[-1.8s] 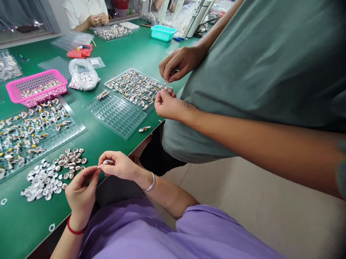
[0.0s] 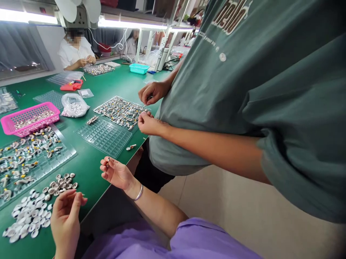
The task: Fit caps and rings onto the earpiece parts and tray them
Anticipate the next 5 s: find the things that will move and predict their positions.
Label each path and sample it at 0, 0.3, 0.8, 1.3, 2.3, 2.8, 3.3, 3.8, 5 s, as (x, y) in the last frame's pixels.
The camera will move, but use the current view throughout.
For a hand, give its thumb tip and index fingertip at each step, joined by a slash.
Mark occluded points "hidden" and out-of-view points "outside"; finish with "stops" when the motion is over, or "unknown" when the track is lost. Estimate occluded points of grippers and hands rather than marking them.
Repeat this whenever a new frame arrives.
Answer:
white earpiece with stem: (107, 161) (109, 163) (105, 167) (97, 188) (96, 206) (95, 208) (92, 214) (88, 214) (86, 231)
small round metallic cap: hidden hidden hidden (83, 196) (85, 217) (85, 220) (82, 223) (79, 227) hidden
left hand: (80, 194)/(75, 192) (66, 195)/(62, 193) (78, 186)/(80, 188) (86, 198)/(87, 191) (89, 221)/(85, 214) (88, 222)/(85, 216) (85, 231)/(85, 230) (86, 229)/(78, 223) (90, 235)/(85, 227)
right hand: (105, 159)/(108, 163) (108, 161)/(110, 163) (105, 166)/(106, 167) (93, 190)/(96, 191) (86, 215)/(92, 214) (87, 219)/(92, 217) (82, 232)/(86, 220) (79, 227)/(83, 222) (86, 233)/(79, 236)

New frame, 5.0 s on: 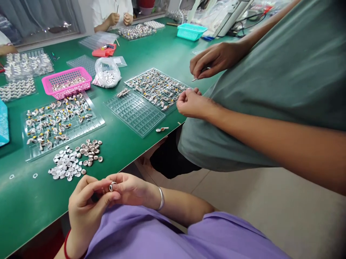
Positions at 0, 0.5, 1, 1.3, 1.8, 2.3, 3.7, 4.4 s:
white earpiece with stem: (112, 186) (115, 184) (117, 185) (117, 185) (110, 189) (104, 192) (99, 193) (105, 196)
small round metallic cap: hidden (105, 192) (105, 191) (105, 191) (104, 188) (100, 192) (94, 187) (99, 195)
left hand: (116, 190)/(112, 183) (109, 197)/(102, 187) (109, 197)/(103, 186) (109, 197)/(102, 187) (104, 189)/(101, 185) (99, 191)/(100, 187) (97, 198)/(97, 199) (100, 199)/(97, 204)
right hand: (114, 187)/(105, 188) (108, 198)/(108, 187) (107, 199)/(111, 187) (106, 197)/(110, 187) (108, 205)/(109, 189) (102, 202)/(101, 191) (100, 202)/(97, 187) (100, 204)/(103, 194)

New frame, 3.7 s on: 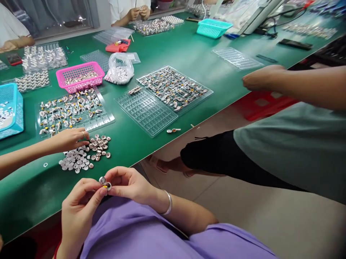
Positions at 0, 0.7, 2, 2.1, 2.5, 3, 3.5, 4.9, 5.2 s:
white earpiece with stem: (107, 186) (113, 190) (103, 191) (102, 192) (100, 191) (101, 189) (102, 189) (97, 186) (96, 185)
small round metallic cap: (102, 180) (107, 189) (105, 189) (104, 190) (102, 190) (103, 188) (104, 188) (98, 184) (98, 183)
left hand: (105, 191)/(104, 192) (108, 193)/(105, 197) (104, 196)/(104, 190) (105, 197)/(104, 191) (102, 196)/(100, 189) (105, 194)/(102, 187) (104, 194)/(104, 188) (99, 189)/(99, 180) (97, 186)/(96, 180)
right hand: (108, 195)/(105, 181) (108, 198)/(110, 188) (107, 194)/(107, 190) (105, 193)/(106, 192) (103, 193)/(105, 193) (108, 189)/(107, 195) (104, 191)/(107, 182) (102, 185)/(103, 183) (100, 188)/(100, 185)

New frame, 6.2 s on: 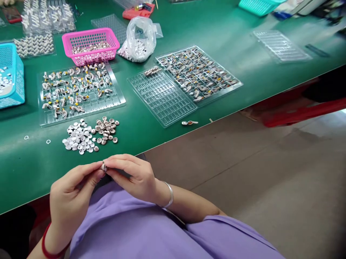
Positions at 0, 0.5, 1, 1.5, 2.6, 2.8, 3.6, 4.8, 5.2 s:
white earpiece with stem: (103, 168) (104, 170) (107, 172) (110, 173) (107, 175) (106, 176) (103, 170) (103, 174) (102, 179)
small round metallic cap: (105, 168) (107, 171) (110, 171) (113, 173) (109, 176) (109, 177) (106, 170) (105, 173) (104, 178)
left hand: (102, 174)/(103, 165) (106, 174)/(105, 169) (109, 175)/(109, 178) (113, 180)/(114, 180) (112, 180)/(113, 177) (110, 179)/(112, 177) (106, 174)/(106, 171) (104, 177)/(106, 174) (100, 181)/(104, 181)
right hand: (110, 170)/(103, 167) (112, 175)/(103, 167) (114, 175)/(106, 169) (114, 176)/(109, 172) (110, 174)/(108, 176) (112, 174)/(108, 176) (111, 173)/(109, 178) (107, 175)/(111, 169) (99, 186)/(104, 169)

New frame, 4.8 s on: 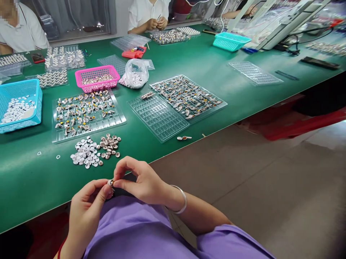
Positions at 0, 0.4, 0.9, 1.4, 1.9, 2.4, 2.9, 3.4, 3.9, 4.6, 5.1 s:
white earpiece with stem: (110, 183) (108, 189) (103, 203) (107, 204) (107, 204) (107, 203) (93, 198) (99, 188) (101, 187) (102, 188) (106, 189)
small round metallic cap: (112, 183) (111, 188) (105, 203) (108, 205) (109, 206) (109, 204) (97, 196) (103, 186) (105, 186) (104, 188) (108, 189)
left hand: (111, 187)/(112, 185) (107, 191)/(110, 191) (103, 202)/(109, 201) (106, 206)/(112, 204) (105, 206)/(111, 204) (104, 206)/(110, 204) (93, 198)/(99, 199) (97, 192)/(101, 189) (100, 191)/(103, 189) (102, 193)/(103, 197) (108, 193)/(108, 198)
right hand: (113, 185)/(117, 179) (107, 193)/(111, 180) (98, 208)/(105, 205) (105, 205)/(111, 209) (107, 203)/(112, 209) (105, 203)/(112, 207) (97, 203)/(95, 189) (102, 194)/(104, 182) (104, 194)/(107, 186) (108, 193)/(102, 189) (111, 194)/(107, 192)

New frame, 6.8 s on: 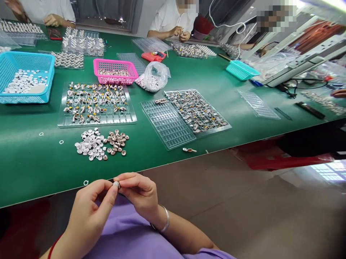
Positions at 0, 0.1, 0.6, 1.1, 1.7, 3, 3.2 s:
right hand: (118, 191)/(121, 186) (119, 190)/(122, 184) (119, 189)/(122, 182) (123, 187)/(122, 183) (123, 194)/(121, 187) (123, 183)/(125, 185) (123, 182)/(125, 185)

